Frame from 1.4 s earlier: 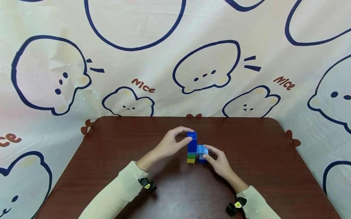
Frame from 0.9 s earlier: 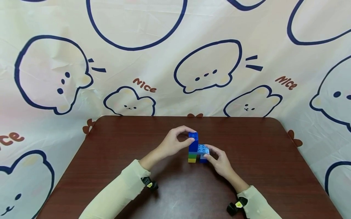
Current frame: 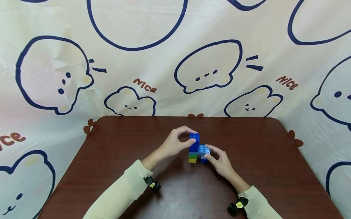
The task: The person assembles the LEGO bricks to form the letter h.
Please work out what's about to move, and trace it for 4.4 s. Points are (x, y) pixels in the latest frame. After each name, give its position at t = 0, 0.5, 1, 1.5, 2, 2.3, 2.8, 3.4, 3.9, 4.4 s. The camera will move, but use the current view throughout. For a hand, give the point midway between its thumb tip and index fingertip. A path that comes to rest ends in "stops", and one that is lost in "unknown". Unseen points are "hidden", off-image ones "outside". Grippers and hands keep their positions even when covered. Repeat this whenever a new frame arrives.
h-shaped LEGO brick assembly: (197, 150) (197, 150) (197, 149) (197, 150) (197, 150) (197, 148) (196, 143) (194, 142) stops
left hand: (193, 137) (193, 137) (190, 138) (187, 147) (188, 149) (188, 147) (187, 140) (184, 141) stops
right hand: (201, 150) (201, 150) (201, 150) (201, 149) (201, 149) (200, 148) (201, 143) (198, 143) stops

